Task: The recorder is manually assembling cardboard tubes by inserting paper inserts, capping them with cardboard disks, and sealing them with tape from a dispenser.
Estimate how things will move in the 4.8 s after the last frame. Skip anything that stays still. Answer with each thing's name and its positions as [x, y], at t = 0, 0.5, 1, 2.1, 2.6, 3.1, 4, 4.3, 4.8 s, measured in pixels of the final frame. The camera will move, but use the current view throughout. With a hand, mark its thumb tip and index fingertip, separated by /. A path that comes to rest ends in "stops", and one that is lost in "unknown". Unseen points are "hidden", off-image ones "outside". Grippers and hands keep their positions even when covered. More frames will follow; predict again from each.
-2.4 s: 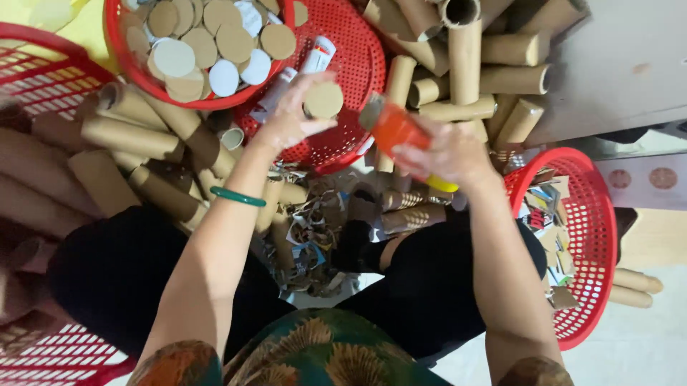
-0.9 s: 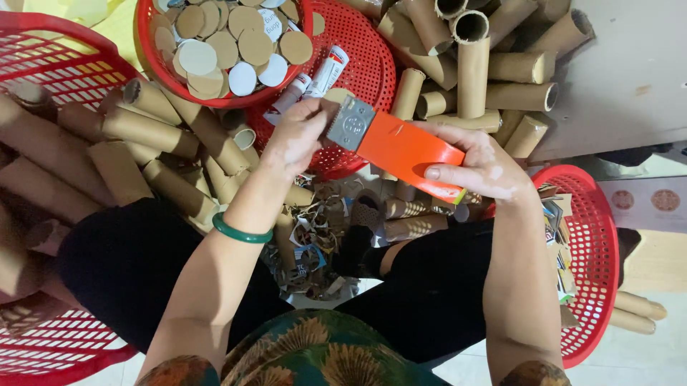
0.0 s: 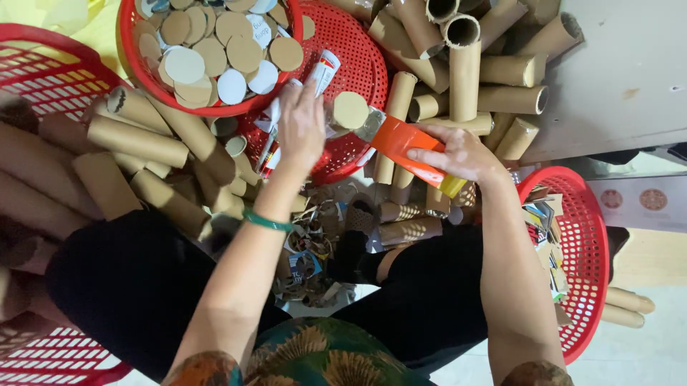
orange tape dispenser with yellow tape roll: [411, 148] [417, 140] [389, 111] [376, 108] stops
cardboard tube with white label: [347, 114] [354, 110] [338, 143] [354, 157] [359, 141] [338, 205] [321, 229] stops
rolled red and white printed stickers: [324, 71] [324, 71] [324, 71] [324, 71] [324, 71] [324, 71] [331, 60] [310, 73] [240, 76]
left hand: [320, 98]/[310, 80] [366, 108]/[355, 85] [344, 125]/[327, 106] [360, 181]/[368, 165] [357, 177]/[334, 122] [309, 119]/[312, 114] [333, 93]/[317, 71] [319, 81]/[330, 81] [262, 72]/[260, 67]
right hand: [409, 156]/[416, 125] [384, 174]/[393, 129] [358, 133]/[388, 94] [366, 95]/[358, 91] [381, 74]/[373, 83] [346, 134]/[344, 151] [355, 109]/[351, 97] [334, 121]/[333, 105] [345, 110]/[348, 102]

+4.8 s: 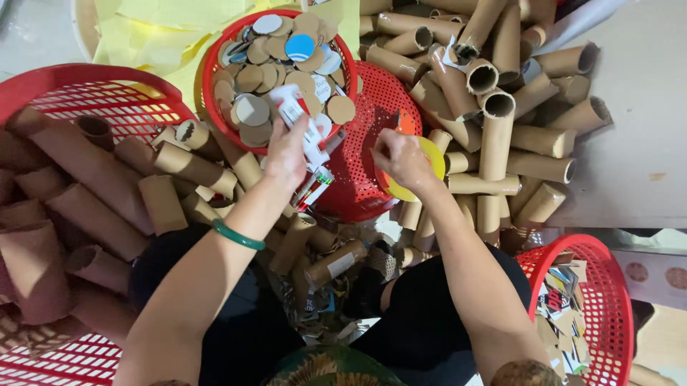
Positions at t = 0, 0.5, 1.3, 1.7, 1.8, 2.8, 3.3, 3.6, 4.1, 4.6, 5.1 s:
rolled red and white printed stickers: [299, 124] [338, 145] [288, 122] [254, 112] [237, 113] [225, 98] [253, 91] [303, 97] [323, 92] [409, 80] [359, 110]
yellow paper sheet: hidden hidden hidden hidden hidden [273, 70] [342, 54] [341, 105] [322, 105] [362, 65] [330, 60]
small white paper slip: hidden hidden [381, 122] [354, 132] stops
left hand: [305, 115]/[302, 111] [354, 151]/[334, 126] [301, 114]/[298, 110] [260, 99]/[263, 102] [234, 100]/[244, 101] [218, 89]/[223, 85] [241, 86]/[256, 75] [297, 97]/[303, 80] [315, 107]/[325, 97] [331, 132]/[325, 139] [314, 101]/[321, 85]
right hand: [375, 155]/[379, 149] [359, 135]/[357, 137] [389, 109]/[395, 113] [321, 70]/[324, 61] [246, 59]/[236, 48] [325, 141]/[314, 125] [380, 83]/[380, 69] [362, 101]/[355, 81] [337, 111]/[345, 77] [381, 89]/[380, 74] [348, 110]/[342, 93]

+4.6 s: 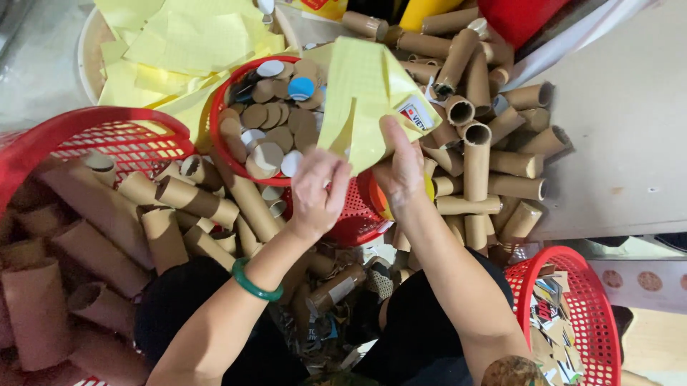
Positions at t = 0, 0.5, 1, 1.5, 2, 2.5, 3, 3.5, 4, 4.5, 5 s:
rolled red and white printed stickers: [412, 116] [369, 143] [325, 167] [285, 136] hidden hidden hidden hidden hidden hidden hidden
yellow paper sheet: [367, 102] [340, 99] [303, 109] [273, 105] [291, 113] [282, 121] [275, 131] [278, 132] [281, 124] [290, 144] [289, 147]
left hand: [345, 162]/[339, 168] [326, 135]/[330, 120] [297, 126]/[300, 108] [233, 104]/[248, 88] [294, 128]/[289, 109] [296, 123]/[286, 106] [293, 123]/[292, 116] [268, 116]/[266, 101] [285, 118]/[286, 109] [285, 118]/[290, 128] [298, 134]/[303, 137]
right hand: [386, 122]/[383, 109] [358, 142]/[350, 127] [352, 154]/[331, 125] [356, 168]/[358, 160] [327, 163]/[317, 128] [329, 171]/[334, 163] [313, 185]/[311, 136] [327, 173]/[329, 177] [316, 182]/[321, 148] [329, 173]/[316, 155] [329, 165]/[331, 154]

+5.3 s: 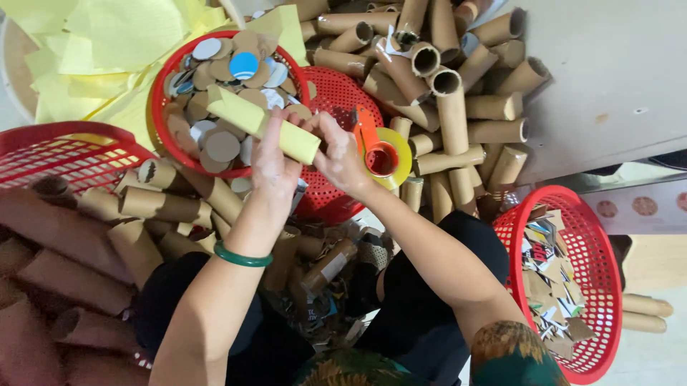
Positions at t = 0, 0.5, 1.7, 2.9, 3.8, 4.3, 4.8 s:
yellow paper sheet: [264, 124] [276, 121] [288, 112] [320, 158] [325, 164] stops
plain brown cardboard tube: [451, 112] [441, 110] [337, 157] [321, 164] stops
left hand: [277, 112]/[277, 112] [291, 110]/[287, 109] [318, 131]/[301, 117] [330, 179]/[306, 132] [320, 162]/[321, 142] [319, 147]/[322, 137] [311, 142]/[307, 129]
right hand: [300, 144]/[304, 131] [413, 126]/[427, 101] [323, 174]/[332, 130] [327, 162]/[322, 141] [331, 157]/[332, 147] stops

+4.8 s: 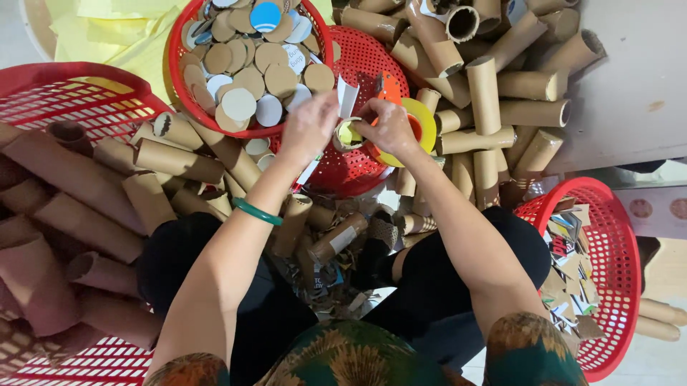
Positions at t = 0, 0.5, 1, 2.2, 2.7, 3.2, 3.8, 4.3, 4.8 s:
orange tape dispenser with yellow tape roll: [405, 122] [405, 122] [400, 120] [400, 117] [449, 129] [426, 170] [440, 174] [409, 156] [426, 142]
white cardboard disk: [297, 99] [325, 116] [355, 134] [354, 131] [356, 136] [356, 136] [356, 136] [343, 123] [345, 120]
left hand: [337, 109]/[334, 94] [300, 94]/[295, 84] [346, 156]/[357, 143] [350, 149]/[342, 107] [341, 95]/[363, 97] [350, 118]/[360, 114] [302, 116]/[299, 117] [341, 125]/[327, 103] [363, 130]/[337, 106]
right hand: [356, 125]/[363, 116] [356, 123]/[366, 116] [387, 130]/[404, 124] [376, 150]/[400, 105] [475, 184]/[471, 125] [462, 189]/[448, 152] [453, 187]/[451, 156] [416, 173]/[419, 145] [398, 186]/[407, 134]

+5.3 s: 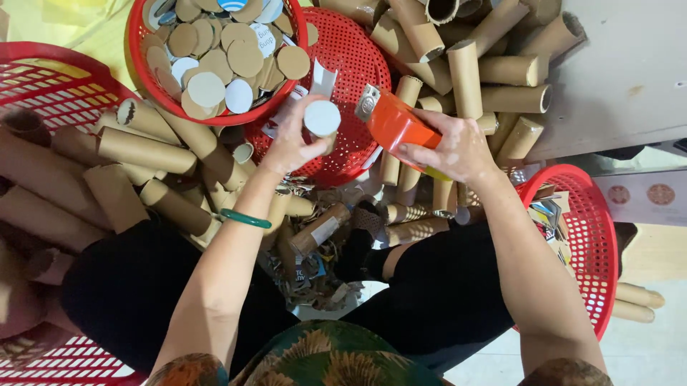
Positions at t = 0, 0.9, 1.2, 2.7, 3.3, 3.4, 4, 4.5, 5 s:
orange tape dispenser with yellow tape roll: [403, 131] [394, 139] [392, 148] [403, 124] stops
yellow paper sheet: hidden hidden hidden hidden [334, 143] [328, 139] [317, 135] [324, 131] [324, 131]
plain brown cardboard tube: [321, 129] [317, 142] hidden [326, 121] [333, 147] [327, 143] [318, 139] [325, 137] [325, 137]
left hand: [328, 139]/[320, 99] [294, 102]/[290, 84] [316, 110]/[327, 108] [346, 120]/[315, 96] [313, 126]/[335, 131] [310, 126]/[331, 128] [295, 126]/[330, 142] [257, 102]/[235, 80] [290, 116]/[291, 108]
right hand: [401, 150]/[413, 113] [433, 170]/[413, 129] [425, 175]/[407, 131] [383, 153]/[398, 105] [388, 147]/[405, 103] [388, 148]/[405, 104] [389, 150]/[404, 106] [392, 149]/[405, 105] [397, 149]/[407, 107]

